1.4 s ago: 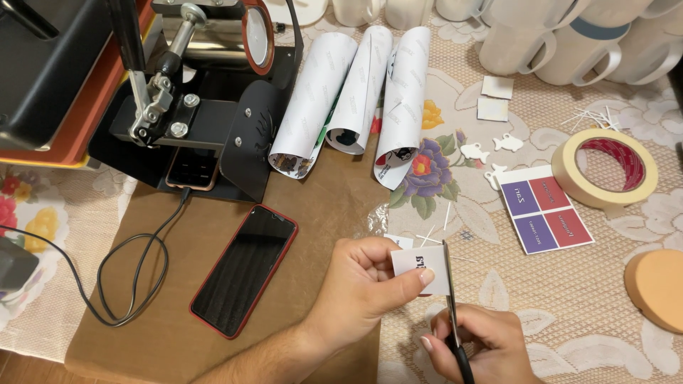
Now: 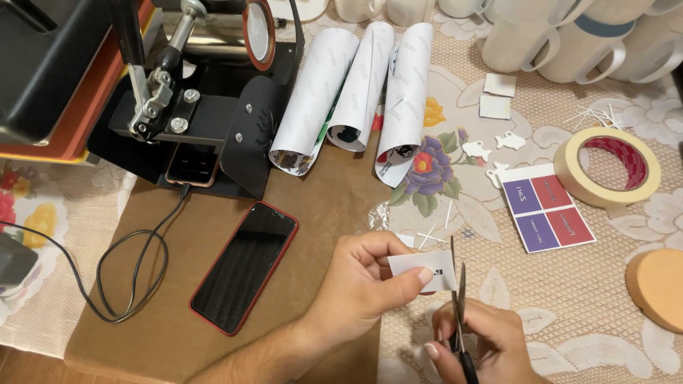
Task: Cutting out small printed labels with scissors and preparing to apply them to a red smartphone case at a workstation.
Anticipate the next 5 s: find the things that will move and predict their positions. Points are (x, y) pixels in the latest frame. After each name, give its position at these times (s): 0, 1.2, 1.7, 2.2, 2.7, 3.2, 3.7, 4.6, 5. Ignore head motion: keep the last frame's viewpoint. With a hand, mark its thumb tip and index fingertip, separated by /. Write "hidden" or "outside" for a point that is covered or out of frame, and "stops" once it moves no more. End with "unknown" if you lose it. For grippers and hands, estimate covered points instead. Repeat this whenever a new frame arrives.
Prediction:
black-handled scissors: (459, 331) (457, 327) (456, 323) (456, 321) (503, 294) (475, 308) (450, 325) stops
white paper label with bold black lettering: (423, 271) (424, 275) (421, 274) (420, 273) (435, 296) (426, 270) (420, 267) stops
left hand: (427, 275)/(412, 274) (429, 280)/(413, 277) (428, 279)/(411, 277) (427, 277)/(410, 277) (439, 305)/(443, 300) (434, 276)/(428, 272) (428, 274)/(422, 272) (429, 275)/(411, 283) (429, 276)/(411, 282)
right hand: (426, 342)/(447, 343) (426, 337)/(445, 345) (427, 334)/(444, 343) (427, 333)/(445, 344) (455, 303)/(476, 309) (436, 331)/(453, 320) (420, 338)/(442, 340) stops

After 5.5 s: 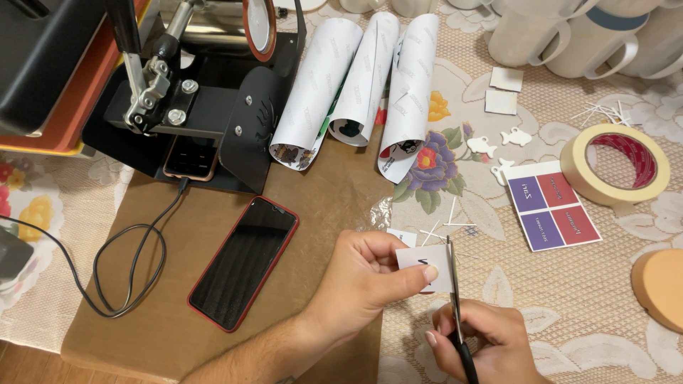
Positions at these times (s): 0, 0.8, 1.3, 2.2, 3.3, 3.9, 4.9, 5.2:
black-handled scissors: (457, 318) (542, 279) (563, 298) (558, 312) stops
white paper label with bold black lettering: (425, 268) (391, 258) (368, 238) stops
bunch of thin white paper trimmings: (441, 228) (441, 228) (441, 228) (433, 238) (541, 214) (620, 104) hidden hidden
pair of thin white paper strips: hidden hidden hidden hidden (409, 290) (409, 290) (394, 293) (420, 280)
left hand: (434, 274)/(417, 280) (392, 262)/(367, 262) (378, 216)/(373, 210) (363, 204)/(368, 199) (362, 208)/(370, 202) (363, 203)/(368, 199) (356, 203)/(360, 197) (356, 204)/(360, 198)
right hand: (427, 331)/(448, 340) (517, 319)/(529, 262) (554, 297)/(550, 292) (446, 242)/(451, 239) (534, 196)/(542, 208) (640, 101)/(642, 102) (407, 298)/(413, 292) (405, 295)/(412, 294)

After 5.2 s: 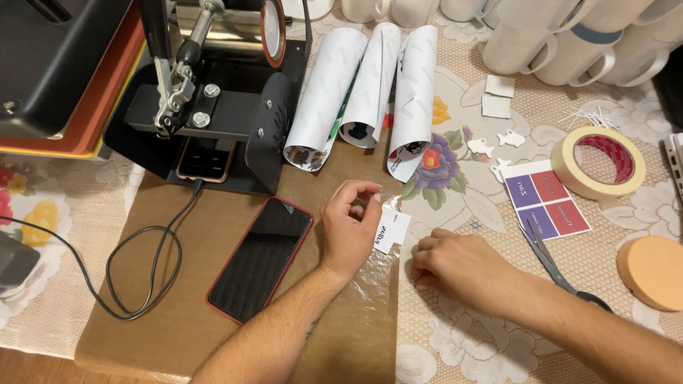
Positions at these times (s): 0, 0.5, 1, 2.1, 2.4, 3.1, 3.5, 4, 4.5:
roll of masking tape: (599, 162) (599, 162) (599, 162) (599, 162) (601, 164) (626, 228) (521, 341) (495, 327) (491, 318)
pair of thin white paper strips: (432, 271) (468, 251) (465, 251) hidden hidden hidden hidden hidden hidden
left hand: (375, 199)/(379, 193) (376, 199)/(384, 195) (376, 198)/(383, 194) (370, 197)/(377, 194) (370, 197)/(377, 193) (421, 219)/(432, 217) (529, 288)/(536, 274) (500, 276)/(500, 273) (497, 269)/(500, 270)
right hand: (418, 284)/(425, 283) (471, 258)/(478, 256) (474, 254)/(484, 259) (660, 155)/(625, 137) (617, 205)/(604, 181) (670, 209)/(640, 183) (519, 266)/(504, 250) (494, 256)/(487, 248) (478, 244)/(450, 232)

